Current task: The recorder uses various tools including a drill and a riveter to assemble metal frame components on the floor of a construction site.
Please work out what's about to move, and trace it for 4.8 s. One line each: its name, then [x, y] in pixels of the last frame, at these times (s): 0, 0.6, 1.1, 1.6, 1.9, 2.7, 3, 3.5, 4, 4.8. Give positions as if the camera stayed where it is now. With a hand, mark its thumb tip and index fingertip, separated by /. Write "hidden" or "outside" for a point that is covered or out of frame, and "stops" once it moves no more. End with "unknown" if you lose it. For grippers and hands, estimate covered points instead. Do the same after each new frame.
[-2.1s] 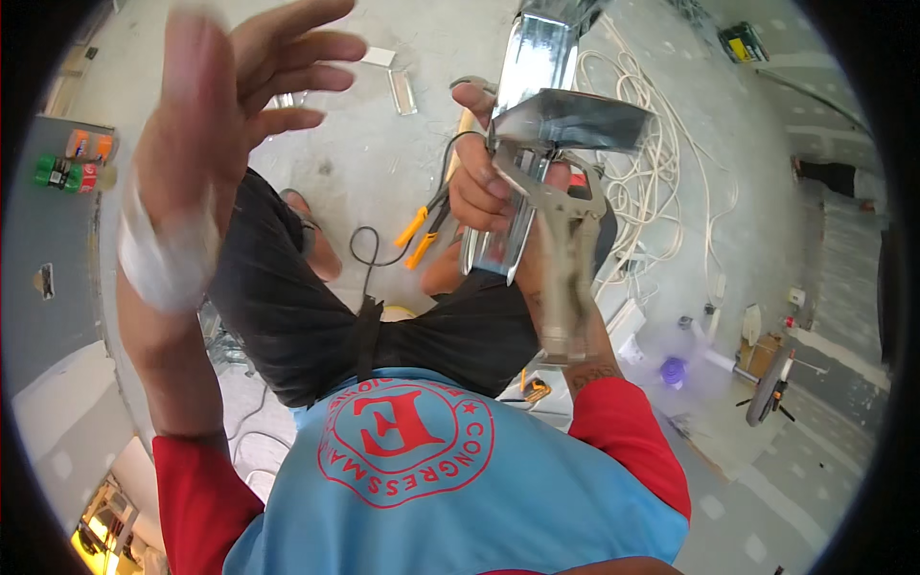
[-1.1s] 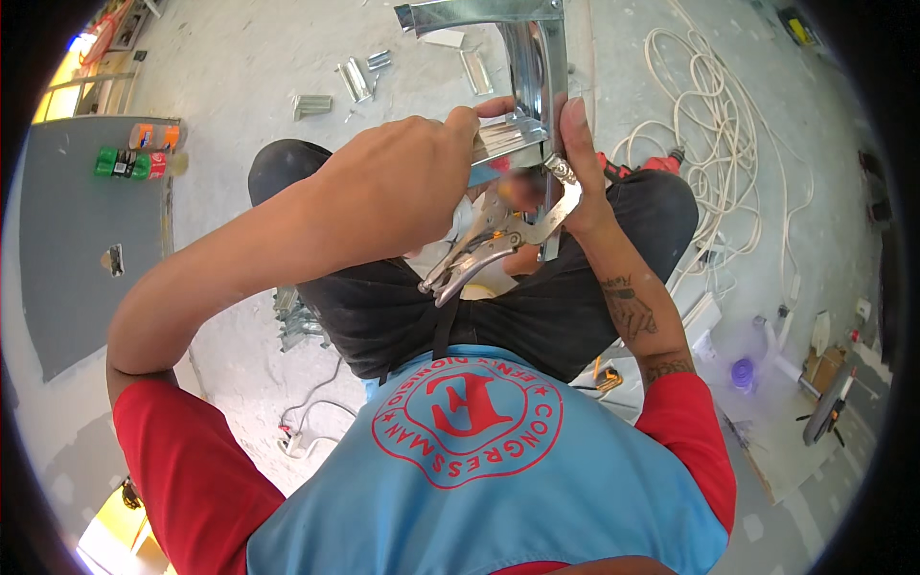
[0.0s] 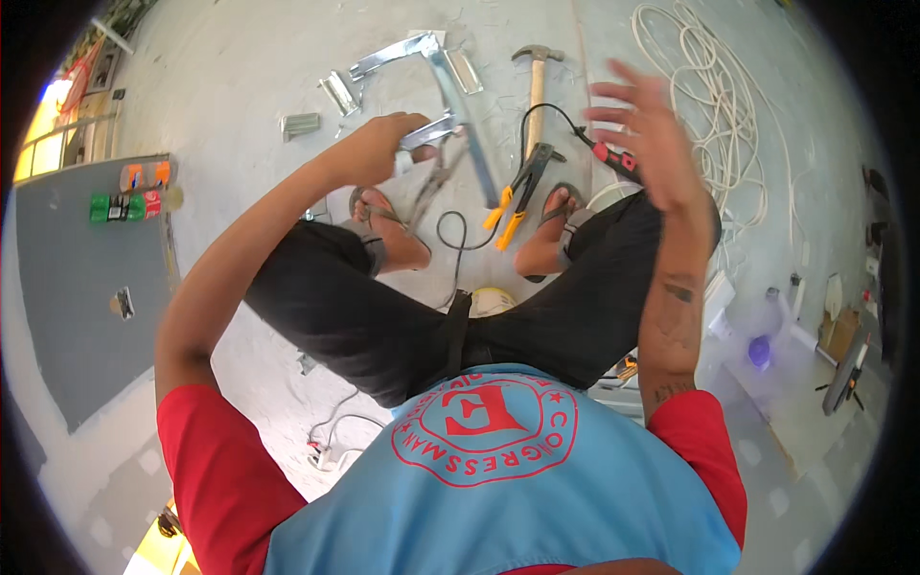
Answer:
silver metal frame assembly: [450, 98] [444, 128] [440, 130] [435, 125] [438, 129] [449, 133] [449, 133] [449, 132] [447, 131] [441, 130]
locking C-clamp pliers: [436, 178] [414, 157] [414, 153] [405, 153] [421, 148] [433, 145] [431, 142] [430, 142] [427, 141] [401, 145]
red corded drill: [621, 161] [657, 164] [667, 168] [680, 160] [664, 159] [646, 154] stops
left hand: [411, 153]/[427, 139] [408, 132]/[420, 131] [392, 115]/[392, 141] [411, 151]/[394, 170] [401, 112]/[392, 133] [417, 120]/[416, 125] [420, 119]/[416, 124] [415, 118]/[413, 122] [416, 119]/[412, 123] [350, 162]/[352, 170]
right hand: [650, 73]/[604, 66] [644, 157]/[624, 169] [656, 163]/[634, 169] [689, 163]/[676, 155] [678, 162]/[665, 154] [450, 112]/[462, 128] [451, 114]/[460, 126] [451, 113]/[459, 125] [448, 110]/[455, 122] [672, 155]/[665, 151]

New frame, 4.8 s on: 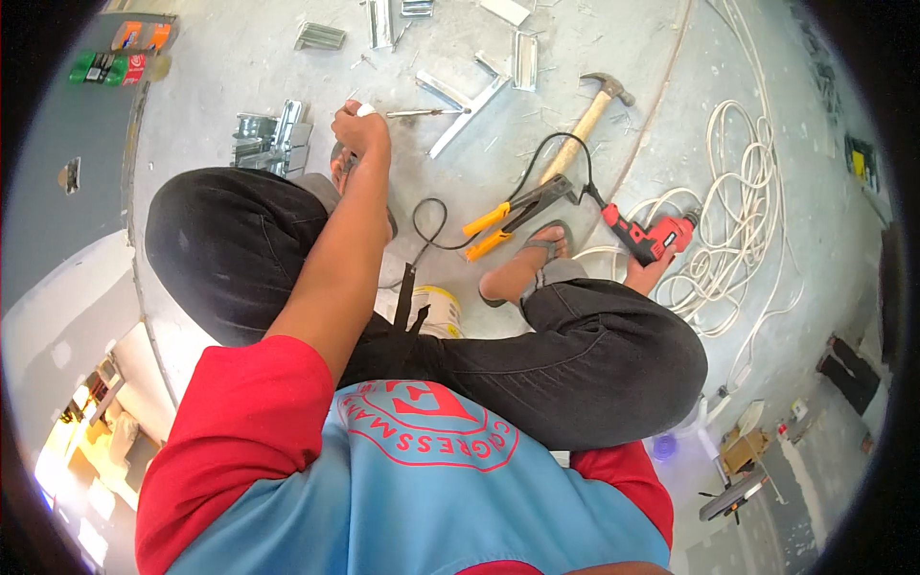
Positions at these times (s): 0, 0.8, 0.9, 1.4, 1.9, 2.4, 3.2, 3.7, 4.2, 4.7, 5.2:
locking C-clamp pliers: [424, 112] [424, 112] [424, 112] [424, 112] [452, 114] stops
red corded drill: [660, 237] [588, 111] [568, 104] [519, 103] [506, 102] [498, 99] [466, 79] [474, 88] [488, 94] stops
left hand: [355, 98]/[354, 107] [547, 50]/[558, 57] [526, 53]/[539, 57] [406, 66]/[401, 80] [429, 122]/[434, 115] [436, 116]/[435, 116] stops
right hand: [676, 245]/[671, 235] [604, 174]/[633, 121] [582, 154]/[608, 108] [542, 129]/[571, 112] [522, 126]/[557, 105] [518, 124]/[550, 108] [488, 99]/[520, 82] [498, 107]/[530, 88] [512, 116]/[542, 99] [506, 114]/[540, 101] [505, 113]/[539, 100]

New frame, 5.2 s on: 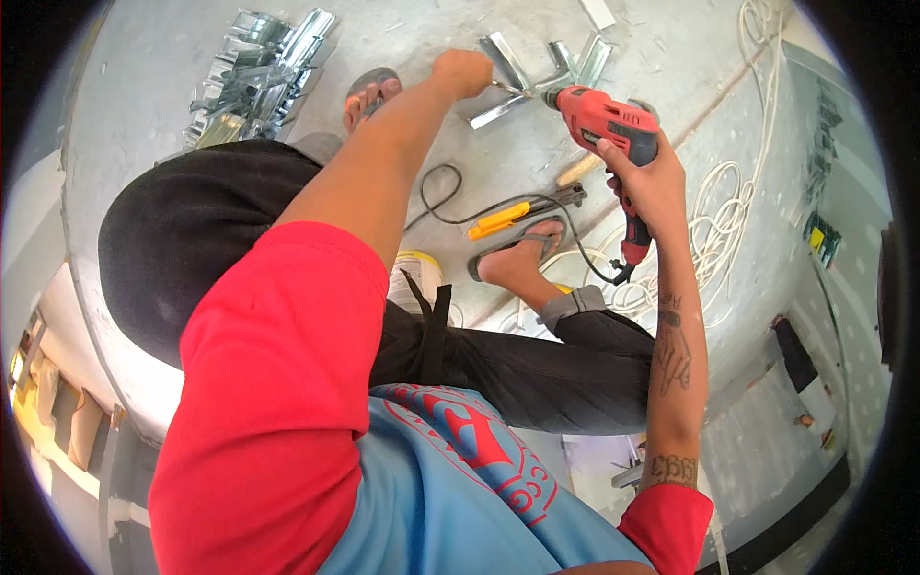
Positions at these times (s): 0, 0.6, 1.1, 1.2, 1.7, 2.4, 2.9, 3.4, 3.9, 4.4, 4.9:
locking C-clamp pliers: [502, 85] [503, 85] [503, 85] [503, 84] [503, 85] [500, 85] [481, 78] stops
red corded drill: [609, 125] [600, 119] [594, 117] [597, 118] [595, 123] [646, 148] [680, 252] [646, 268] [659, 274] stops
yellow-handled hand riveter: [526, 210] [526, 210] [526, 210] [526, 210] [526, 210] [526, 210] [526, 210] [539, 199] [526, 197] [544, 217] [563, 234]
left hand: [474, 75]/[472, 73] [474, 76]/[473, 75] [474, 75]/[472, 75] [475, 75]/[472, 75] [475, 76]/[473, 75] [472, 75]/[470, 75] [454, 64]/[458, 46] [514, 211]/[515, 201] [497, 214]/[501, 201] [519, 232]/[516, 214] [553, 245]/[525, 224]
right hand: [603, 141]/[625, 135] [593, 142]/[623, 130] [588, 142]/[620, 129] [591, 140]/[621, 130] [592, 141]/[624, 123] [645, 155]/[656, 148] [676, 264]/[667, 236] [631, 281]/[630, 256] [654, 209]/[659, 221] [637, 151]/[638, 154] [631, 141]/[637, 142]

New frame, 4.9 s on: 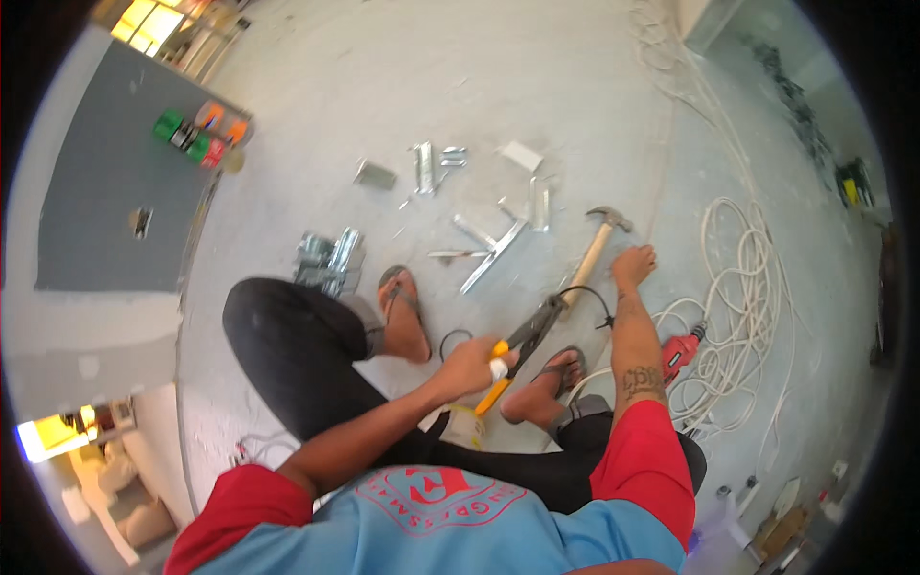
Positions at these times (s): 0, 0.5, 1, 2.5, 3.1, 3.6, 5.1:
yellow-handled hand riveter: [523, 342] [518, 324] [537, 285] [524, 337] [521, 337] [503, 293] [524, 306]
small silver rivet: hidden hidden hidden [613, 277] [614, 275] [570, 186] hidden
left hand: [518, 354]/[500, 347] [519, 335]/[504, 343] [535, 309]/[516, 300] [521, 271]/[531, 331] [520, 273]/[532, 334] [472, 228]/[506, 282] [524, 312]/[515, 321]
right hand: [627, 250]/[634, 248] [629, 247]/[635, 245] [674, 239]/[670, 239] [627, 278]/[646, 272] [625, 276]/[640, 270] [491, 343]/[512, 332] [543, 268]/[530, 262]

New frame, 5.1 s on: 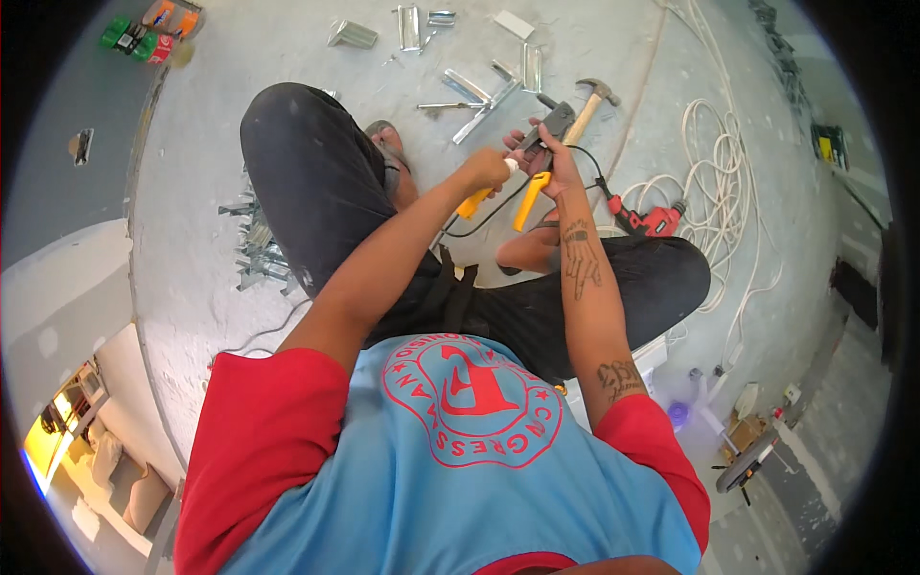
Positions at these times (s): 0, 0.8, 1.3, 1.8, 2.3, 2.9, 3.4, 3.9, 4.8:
yellow-handled hand riveter: [528, 155] [514, 150] [505, 151] [506, 150] [511, 143] [497, 143] [507, 142] [499, 143] [500, 146]
left hand: [527, 161]/[513, 174] [505, 160]/[501, 174] [502, 159]/[516, 176] [501, 155]/[516, 169] [497, 157]/[509, 176] [492, 154]/[508, 168] stops
right hand: [548, 120]/[531, 114] [502, 118]/[511, 123] [485, 118]/[499, 129] [491, 129]/[499, 153] [507, 121]/[517, 147] [476, 134]/[496, 152] [519, 105]/[513, 138] [478, 134]/[497, 157] [492, 121]/[492, 146]

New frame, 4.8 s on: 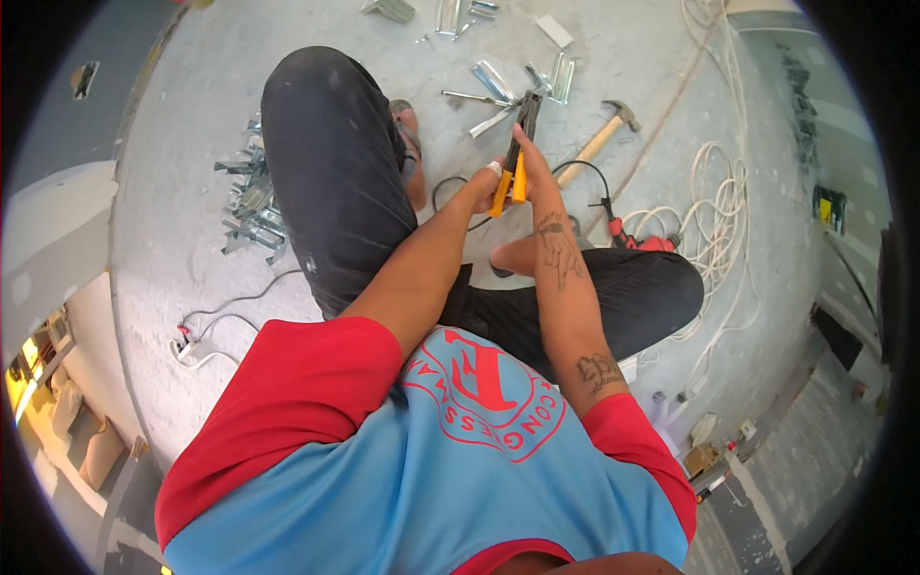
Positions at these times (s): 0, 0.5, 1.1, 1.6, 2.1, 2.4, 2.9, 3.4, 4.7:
yellow-handled hand riveter: [516, 148] [516, 143] [517, 144] [517, 145] [523, 144] [522, 143] [528, 146] [572, 160] [647, 190]
left hand: [505, 151]/[520, 173] [501, 147]/[518, 162] [500, 147]/[516, 165] [497, 150]/[517, 165] [506, 156]/[516, 172] [506, 153]/[512, 175] [498, 153]/[489, 168] [539, 171]/[523, 190] [459, 99]/[459, 92]
right hand: [515, 123]/[507, 146] [505, 124]/[513, 152] [502, 125]/[503, 150] [499, 133]/[513, 156] [539, 117]/[535, 141] [505, 131]/[505, 150] [509, 138]/[513, 160] [578, 155]/[581, 173] [547, 122]/[556, 134]

